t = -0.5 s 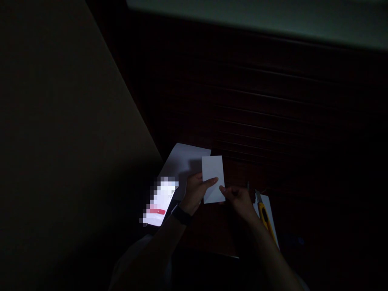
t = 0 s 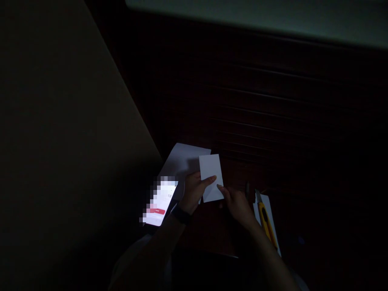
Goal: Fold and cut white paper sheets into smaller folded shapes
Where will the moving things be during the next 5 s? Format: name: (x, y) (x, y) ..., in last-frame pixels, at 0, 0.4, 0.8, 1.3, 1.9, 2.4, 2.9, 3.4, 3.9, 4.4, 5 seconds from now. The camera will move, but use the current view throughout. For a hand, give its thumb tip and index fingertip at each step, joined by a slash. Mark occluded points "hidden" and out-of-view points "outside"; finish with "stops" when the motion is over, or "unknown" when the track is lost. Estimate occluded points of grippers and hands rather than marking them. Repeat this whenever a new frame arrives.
small folded white paper: (212, 178) (209, 175) (218, 184) (215, 187) (221, 213) (218, 218) (209, 209) (224, 202) (230, 206) (239, 197) (225, 206)
left hand: (216, 177)/(214, 174) (213, 175)/(212, 172) (222, 184)/(221, 178) (218, 180)/(215, 174) (223, 205)/(228, 197) (220, 210)/(223, 212) (215, 201)/(213, 203) (223, 195)/(224, 199) (221, 199)/(223, 202) (209, 195)/(212, 197) (227, 196)/(226, 199)
right hand: (222, 188)/(219, 197) (223, 189)/(223, 200) (229, 184)/(227, 188) (228, 188)/(224, 188) (233, 206)/(226, 209) (229, 209)/(221, 214) (241, 201)/(236, 202) (234, 187)/(236, 189) (240, 188)/(242, 189) (252, 184)/(253, 185) (236, 189)/(238, 191)

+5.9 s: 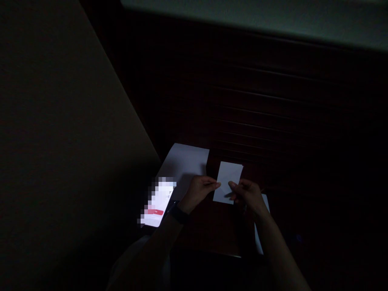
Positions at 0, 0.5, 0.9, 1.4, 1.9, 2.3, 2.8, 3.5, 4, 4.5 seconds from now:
small folded white paper: (228, 183) (228, 180) (228, 177) (226, 182) (226, 181) (227, 187) (228, 190) (227, 193) stops
left hand: (221, 184)/(220, 185) (218, 184)/(223, 181) (222, 187)/(222, 188) (219, 179)/(217, 168) (221, 179)/(220, 171) (221, 181)/(222, 177) (223, 183)/(222, 176) (223, 183)/(223, 180) (224, 185)/(225, 184) (225, 186)/(224, 179)
right hand: (233, 183)/(233, 188) (234, 186)/(233, 175) (233, 187)/(232, 183) (233, 184)/(235, 193) (235, 180)/(233, 182) (234, 180)/(235, 178) (232, 183)/(232, 175) (231, 184)/(230, 180) (231, 186)/(230, 182) (230, 187)/(230, 183)

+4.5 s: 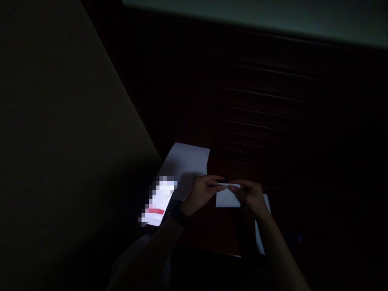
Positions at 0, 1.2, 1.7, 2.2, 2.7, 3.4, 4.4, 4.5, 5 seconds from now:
small folded white paper: (228, 196) (230, 198) (230, 198) (227, 191) (229, 186) (221, 195) (222, 189) stops
left hand: (225, 186)/(224, 179) (225, 186)/(227, 186) (224, 186)/(226, 186) (220, 180)/(222, 180) (221, 179)/(222, 178) (223, 183)/(223, 182) (219, 178)/(218, 178) stops
right hand: (231, 187)/(231, 183) (232, 187)/(231, 185) (233, 186)/(231, 185) (245, 177)/(243, 176) (229, 185)/(230, 179) (220, 192)/(223, 180) (227, 185)/(225, 182) (228, 183)/(226, 185) (232, 182)/(229, 184)

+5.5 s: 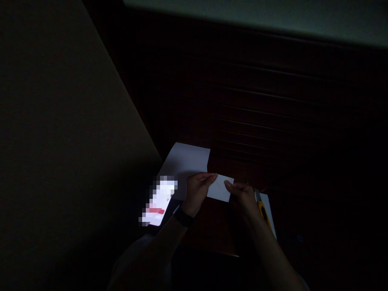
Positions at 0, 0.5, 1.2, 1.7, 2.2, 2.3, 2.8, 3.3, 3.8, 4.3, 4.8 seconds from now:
small folded white paper: (220, 188) (216, 182) (222, 182) (225, 176) (226, 182) (225, 185) (224, 182) (230, 180) (228, 180) (221, 174) (224, 194)
left hand: (217, 176)/(216, 175) (212, 172)/(212, 171) (224, 186)/(223, 184) (229, 190)/(224, 184) (231, 197)/(227, 189) (229, 197)/(225, 190) (223, 197)/(223, 184) (224, 188)/(222, 185) (223, 189)/(222, 184) (215, 181)/(212, 173) (222, 186)/(223, 186)
right hand: (229, 185)/(229, 190) (222, 189)/(224, 191) (229, 188)/(230, 190) (230, 184)/(231, 188) (244, 180)/(244, 180) (252, 176)/(254, 176) (226, 193)/(230, 179) (228, 191)/(231, 175) (231, 193)/(236, 176) (237, 189)/(241, 173) (232, 187)/(228, 188)

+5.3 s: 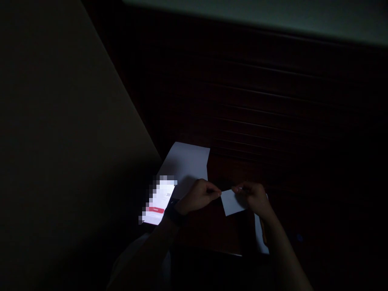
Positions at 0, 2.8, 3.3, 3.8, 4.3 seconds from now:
small folded white paper: (233, 202) (230, 183) (221, 189) (217, 184) (218, 177)
left hand: (221, 194)/(224, 195) (219, 180)/(222, 179) (221, 181)/(222, 181) (214, 175)/(214, 176) (211, 173)/(214, 171)

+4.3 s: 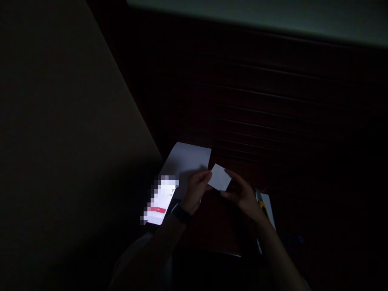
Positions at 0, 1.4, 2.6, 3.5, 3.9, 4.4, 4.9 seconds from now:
small folded white paper: (219, 178) (225, 193) (222, 189) (217, 199) stops
left hand: (213, 173)/(215, 172) (221, 181)/(221, 184) (215, 176)/(217, 173) (224, 188)/(223, 184) (223, 187)/(222, 182) stops
right hand: (225, 192)/(230, 171) (233, 183)/(230, 185) (237, 187)/(229, 185) (228, 188)/(226, 180) stops

